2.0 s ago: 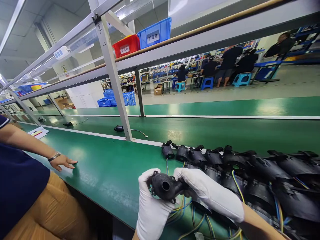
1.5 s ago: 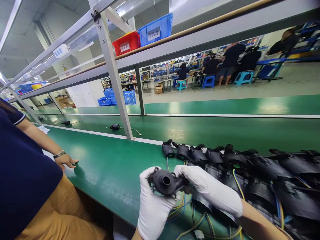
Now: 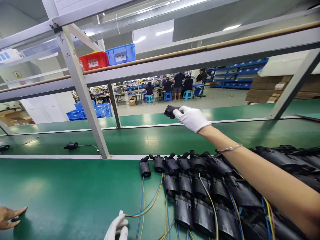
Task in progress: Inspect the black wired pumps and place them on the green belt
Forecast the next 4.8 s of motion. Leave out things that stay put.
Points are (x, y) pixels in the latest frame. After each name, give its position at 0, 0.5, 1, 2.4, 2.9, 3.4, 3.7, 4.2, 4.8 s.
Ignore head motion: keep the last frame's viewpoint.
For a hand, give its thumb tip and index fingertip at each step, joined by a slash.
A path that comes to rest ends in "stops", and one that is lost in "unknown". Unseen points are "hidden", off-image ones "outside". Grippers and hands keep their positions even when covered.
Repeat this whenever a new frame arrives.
black wired pump: (172, 112) (164, 141) (163, 145) (128, 143) (123, 154) stops
black wired pump: (145, 168) (145, 168) (144, 161) hidden (136, 169) (157, 183) (158, 195) (138, 179) (135, 188)
right hand: (174, 113)/(176, 116) (155, 141)/(157, 139) (141, 157)/(141, 155) (130, 147)/(131, 144) outside outside (193, 237)/outside (186, 208)/(194, 228) (178, 228)/outside

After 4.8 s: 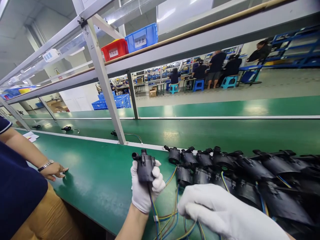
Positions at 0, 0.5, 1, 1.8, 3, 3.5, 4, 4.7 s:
black wired pump: (146, 167) (166, 190) (168, 189) (167, 183) (166, 183) (166, 185) (174, 139) (160, 132)
left hand: (136, 158)/(155, 163) (182, 205)/(156, 173) (182, 199)/(158, 172) (178, 196)/(157, 169) (176, 196)/(157, 170) (176, 194)/(154, 164) (129, 166)/(124, 158) (139, 170)/(136, 163)
right hand: (183, 206)/(184, 220) (189, 183)/(190, 198) (193, 175)/(187, 199) (188, 170)/(189, 192) (186, 169)/(189, 190) (174, 187)/(182, 191) (190, 134)/(195, 148) (154, 129)/(156, 127)

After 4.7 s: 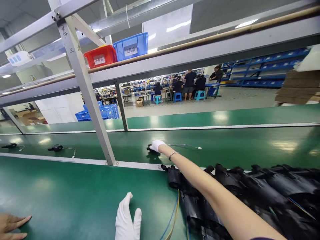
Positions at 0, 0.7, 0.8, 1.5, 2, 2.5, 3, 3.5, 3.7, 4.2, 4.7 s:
black wired pump: (154, 149) (90, 171) stops
black wired pump: (174, 177) (165, 171) (162, 171) outside outside outside outside outside outside outside outside
left hand: (132, 206)/(128, 193) (125, 200)/(123, 192) (130, 194)/(129, 187) (146, 223)/outside (146, 238)/outside outside/(137, 222) outside/(133, 222) outside/(134, 217) outside/(137, 219) outside/(135, 219) outside/(138, 219)
right hand: (147, 144)/(149, 142) (159, 164)/(161, 161) (156, 160)/(158, 157) (202, 227)/(196, 232) (204, 224)/outside outside outside outside outside outside (205, 239)/outside

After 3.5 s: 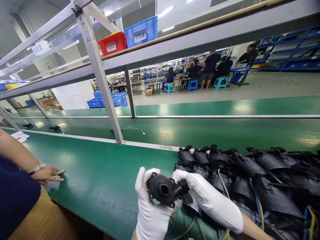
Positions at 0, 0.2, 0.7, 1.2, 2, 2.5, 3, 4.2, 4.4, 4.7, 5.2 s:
black wired pump: (163, 189) (163, 189) (162, 186) (161, 184) (161, 189) (171, 148) (180, 104) (161, 136) stops
black wired pump: (182, 168) (182, 168) (182, 168) (182, 168) (182, 168) (182, 168) (182, 168) (158, 156) (146, 159) (126, 143) (145, 165)
left hand: (176, 198)/(138, 168) (173, 196)/(140, 169) (170, 194)/(138, 169) (170, 192)/(140, 168) (172, 195)/(141, 171) (129, 171)/(123, 161) (143, 177)/(136, 165) (149, 159)/(151, 154) (137, 147)/(151, 148) (114, 138)/(129, 132) (136, 157)/(154, 160)
right hand: (185, 176)/(184, 195) (186, 175)/(184, 195) (182, 172)/(181, 193) (182, 173)/(180, 192) (166, 184)/(179, 193) (187, 143)/(182, 158) (180, 105)/(183, 107) (158, 151)/(156, 148) (151, 146)/(150, 143) (147, 202)/(147, 206) (177, 205)/(197, 211)

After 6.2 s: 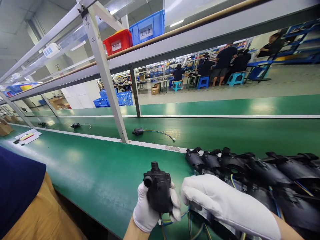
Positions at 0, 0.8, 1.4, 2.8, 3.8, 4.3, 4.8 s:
black wired pump: (159, 189) (167, 196) (166, 196) (163, 187) (147, 173) (155, 186) (163, 181)
left hand: (143, 178)/(173, 187) (183, 209)/(146, 171) (179, 208)/(142, 173) (178, 194)/(143, 166) (138, 165)/(152, 165) (140, 172)/(164, 175) (180, 191)/(142, 161)
right hand: (181, 188)/(193, 209) (187, 189)/(196, 203) (185, 185)/(192, 201) (179, 171)/(183, 194) (177, 172)/(178, 193) (176, 177)/(181, 195) (176, 176)/(183, 193)

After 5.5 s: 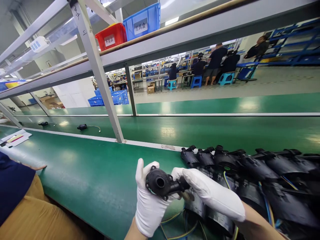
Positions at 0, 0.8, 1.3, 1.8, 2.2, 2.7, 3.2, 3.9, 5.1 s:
black wired pump: (160, 183) (161, 184) (157, 178) (160, 176) (148, 164) (141, 163) (142, 176) (154, 185) (164, 185)
left hand: (176, 193)/(138, 163) (177, 192)/(138, 162) (174, 193)/(145, 159) (175, 197)/(151, 163) (137, 160)/(148, 156) (133, 156)/(142, 154) (132, 168)/(150, 165) (160, 187)/(136, 163) (139, 169)/(139, 165)
right hand: (181, 169)/(180, 196) (179, 170)/(183, 195) (163, 175)/(174, 185) (164, 166)/(173, 179) (162, 176)/(170, 190) (165, 200)/(178, 209) (169, 216)/(187, 222) (169, 179)/(172, 199) (171, 179)/(177, 187)

